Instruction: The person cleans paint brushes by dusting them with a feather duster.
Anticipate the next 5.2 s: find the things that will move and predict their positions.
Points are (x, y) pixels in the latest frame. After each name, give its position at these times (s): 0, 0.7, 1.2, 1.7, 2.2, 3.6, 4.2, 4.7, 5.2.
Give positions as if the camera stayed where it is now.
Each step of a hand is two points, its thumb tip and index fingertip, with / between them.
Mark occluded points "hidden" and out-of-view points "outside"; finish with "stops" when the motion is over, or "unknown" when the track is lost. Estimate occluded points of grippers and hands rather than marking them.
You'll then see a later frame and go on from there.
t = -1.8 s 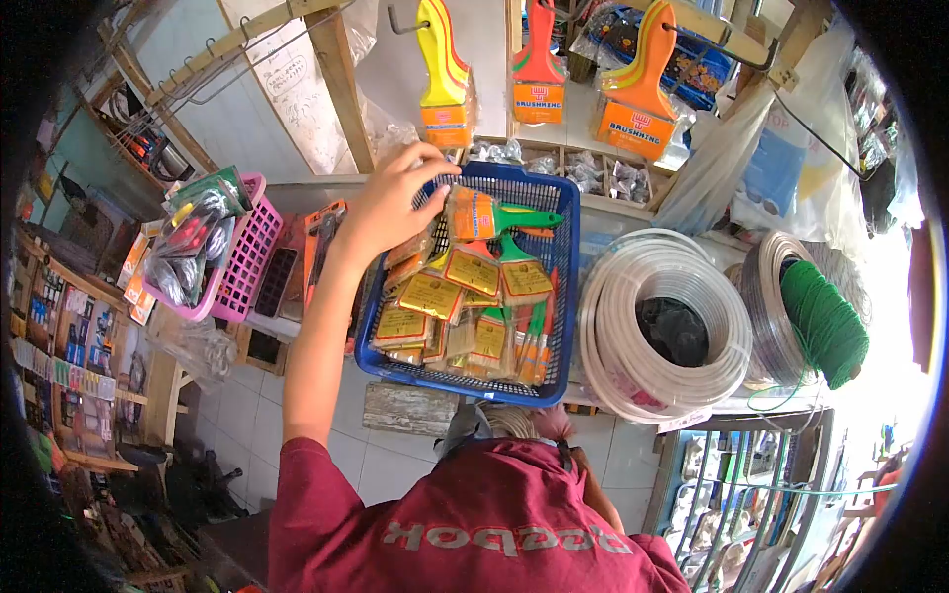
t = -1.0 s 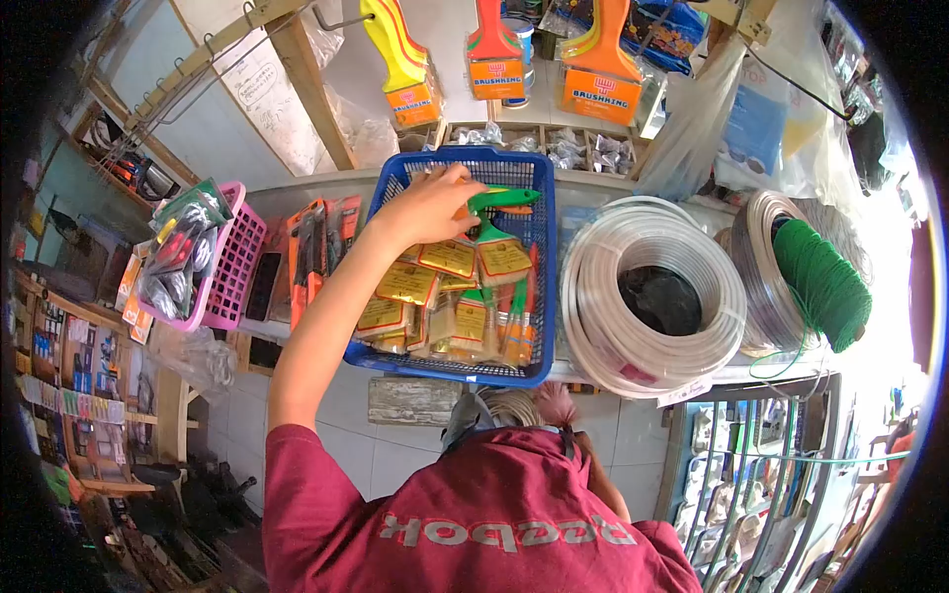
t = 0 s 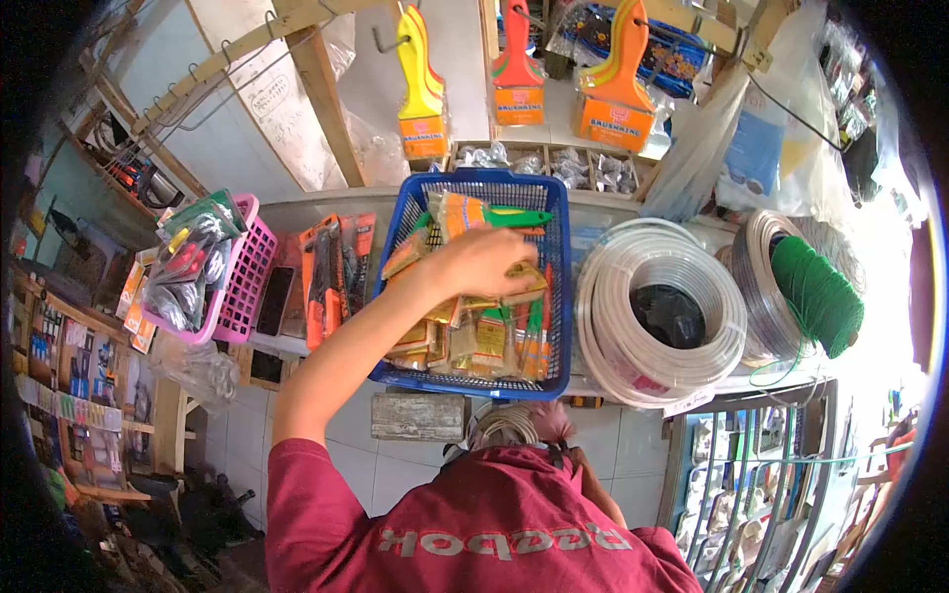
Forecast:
pink feather duster: (552, 423) (536, 431) (538, 432) (540, 432) (530, 424) (361, 429) (427, 372) (444, 365) (424, 364)
green-handled paint brush: (486, 216) (507, 220) (497, 226) (496, 230) (477, 227) (230, 434) (259, 425) (278, 408) (274, 422)
left hand: (523, 285)/(525, 256) (509, 234)/(499, 213) (498, 232)/(492, 212) (496, 240)/(501, 221) (475, 242)/(479, 208) (229, 448)/(228, 421) (240, 429)/(238, 397) (256, 414)/(258, 381) (251, 433)/(243, 404)
right hand: (539, 431)/(539, 424) (543, 474)/(545, 473) (541, 478)/(543, 478) (541, 481)/(542, 482) (544, 466)/(545, 467) (401, 461)/(399, 451) (431, 447)/(439, 416) (451, 435)/(455, 412) (444, 438)/(445, 412)

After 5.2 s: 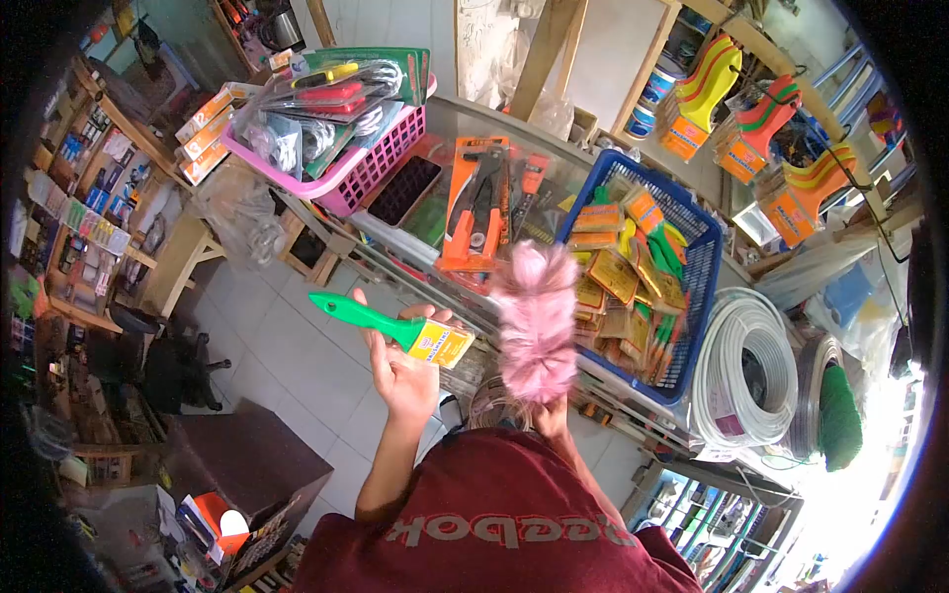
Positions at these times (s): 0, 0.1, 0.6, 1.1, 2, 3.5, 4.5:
pink feather duster: (537, 323) (477, 376) (479, 366) (467, 359) (466, 307) (506, 300) (467, 371)
green-handled paint brush: (400, 329) (377, 318) (385, 314) (341, 323) (364, 344) (403, 357) (403, 341)
left hand: (371, 334)/(361, 292) (379, 335)/(367, 294) (390, 329)/(381, 287) (345, 340)/(342, 297) (342, 345)/(361, 310) (403, 377)/(400, 320) (385, 389)/(391, 339)
right hand: (523, 402)/(536, 378) (524, 402)/(531, 375) (523, 395)/(522, 377) (509, 395)/(514, 362) (504, 377)/(504, 363) (526, 380)/(532, 379) (533, 393)/(536, 387)

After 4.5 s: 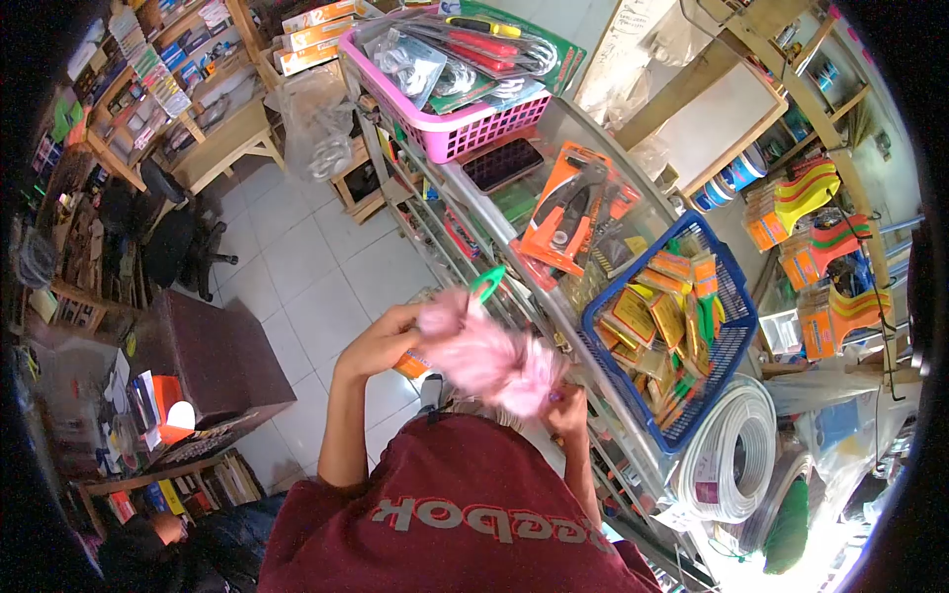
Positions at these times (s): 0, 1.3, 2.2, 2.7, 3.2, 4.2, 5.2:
pink feather duster: (492, 356) (556, 295) (557, 296) (476, 311) (478, 337) (532, 368) (546, 460)
green-handled paint brush: (472, 301) (437, 295) (435, 293) (403, 324) (389, 304) (496, 301) (715, 308)
left hand: (435, 340)/(460, 294) (424, 322)/(434, 286) (419, 322)/(417, 289) (401, 318)/(407, 310) (372, 310)/(408, 285) (492, 338)/(528, 293) (733, 330)/(734, 310)
right hand: (547, 399)/(550, 395) (536, 383)/(537, 381) (533, 383)/(530, 382) (510, 379)/(511, 386) (474, 401)/(479, 388) (537, 438)/(537, 434) (542, 465)/(547, 454)

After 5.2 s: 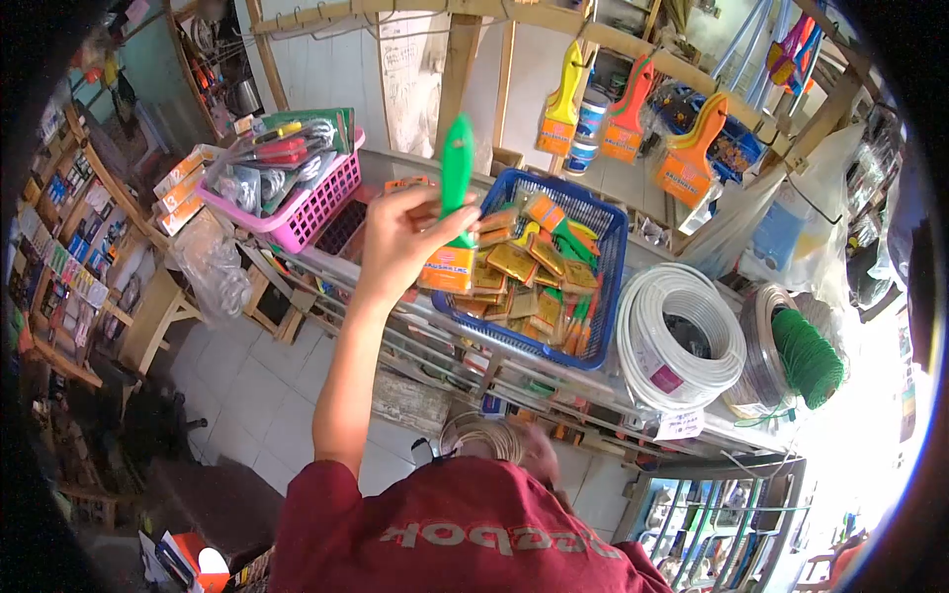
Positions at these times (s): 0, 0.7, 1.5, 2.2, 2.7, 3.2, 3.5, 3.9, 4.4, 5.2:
pink feather duster: (537, 452) (537, 442) (549, 461) (578, 461) (594, 470) (523, 454) (503, 437) (445, 380) (414, 393) (441, 379)
green-handled paint brush: (454, 212) (555, 120) (559, 82) (560, 109) stops
green-handled paint brush: (559, 225) (559, 225) (559, 225) (559, 225) (570, 233) (461, 275) (387, 393) (312, 378) (303, 371) (336, 379)
left hand: (472, 214)/(472, 202) (590, 98)/(587, 56) (569, 93)/(539, 70) (596, 190)/(592, 184) (554, 223)/(560, 218) (471, 306)/(457, 281) (397, 406)/(385, 399) (303, 397)/(309, 369) (296, 393)/(306, 360) (321, 388)/(329, 363)
right hand: (535, 458)/(535, 447) (524, 434)/(523, 415) (544, 457)/(543, 434) (568, 462)/(572, 438) (582, 471)/(590, 445) (548, 498)/(557, 487) (531, 479)/(532, 465) (478, 434)/(471, 422) (459, 432)/(454, 415) (476, 437)/(467, 416)

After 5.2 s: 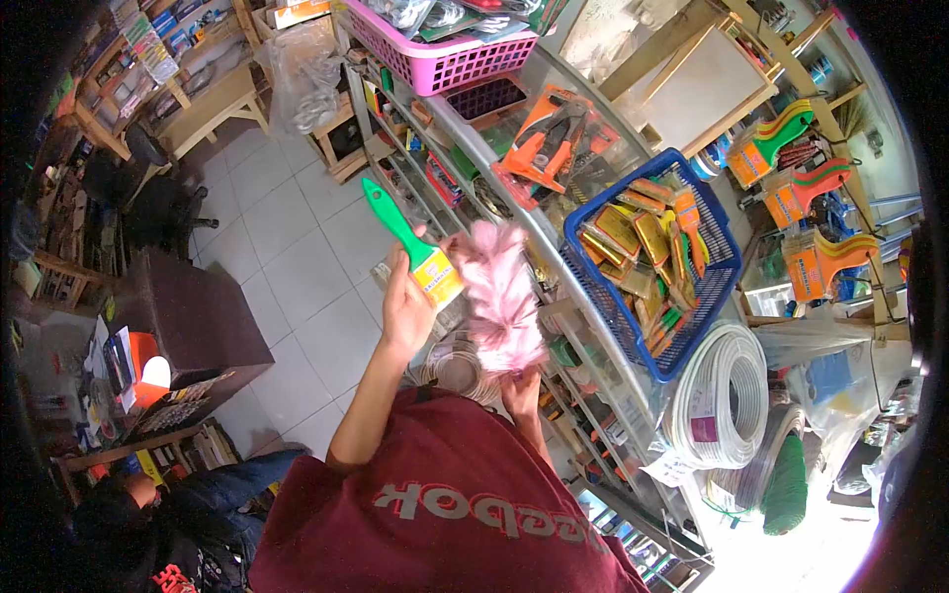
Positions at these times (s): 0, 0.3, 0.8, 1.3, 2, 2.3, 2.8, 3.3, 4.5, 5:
pink feather duster: (501, 299) (490, 308) (482, 304) (467, 312) (473, 310) (482, 314) (522, 300) (529, 293) (490, 319) (541, 285)
green-handled paint brush: (415, 249) (425, 242) (420, 220) (419, 217) (426, 213) (423, 223) (436, 255) (440, 257) (418, 246) (416, 256)
left hand: (398, 253)/(420, 229) (411, 260)/(440, 235) (404, 264)/(440, 235) (403, 260)/(447, 240) (426, 248)/(461, 220) (425, 238)/(454, 216) (410, 244)/(448, 228) (423, 256)/(450, 236) (406, 241)/(434, 240) (373, 244)/(407, 207)
right hand: (502, 375)/(505, 350) (499, 379)/(507, 352) (499, 374)/(504, 351) (494, 371)/(507, 346) (503, 373)/(510, 350) (497, 375)/(510, 344) (518, 370)/(520, 352) (514, 367)/(528, 344) (511, 377)/(534, 347) (516, 353)/(525, 338)

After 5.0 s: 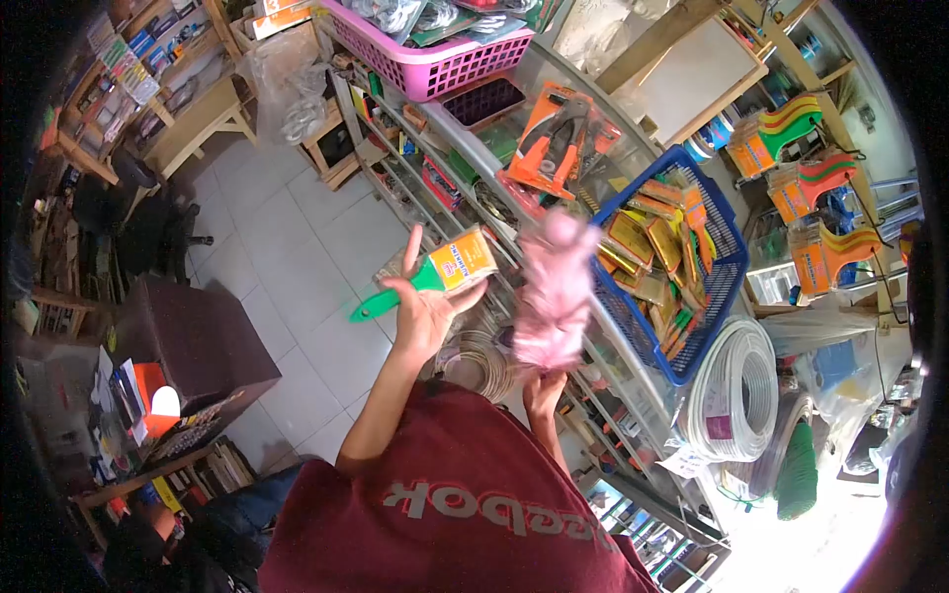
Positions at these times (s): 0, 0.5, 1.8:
pink feather duster: (553, 294) (502, 269) (387, 284)
green-handled paint brush: (427, 279) (406, 235) (447, 369)
left hand: (384, 274)/(414, 228) (423, 223)/(444, 196) (459, 367)/(445, 330)
right hand: (532, 364)/(540, 347) (492, 331)/(498, 318) (464, 350)/(440, 342)

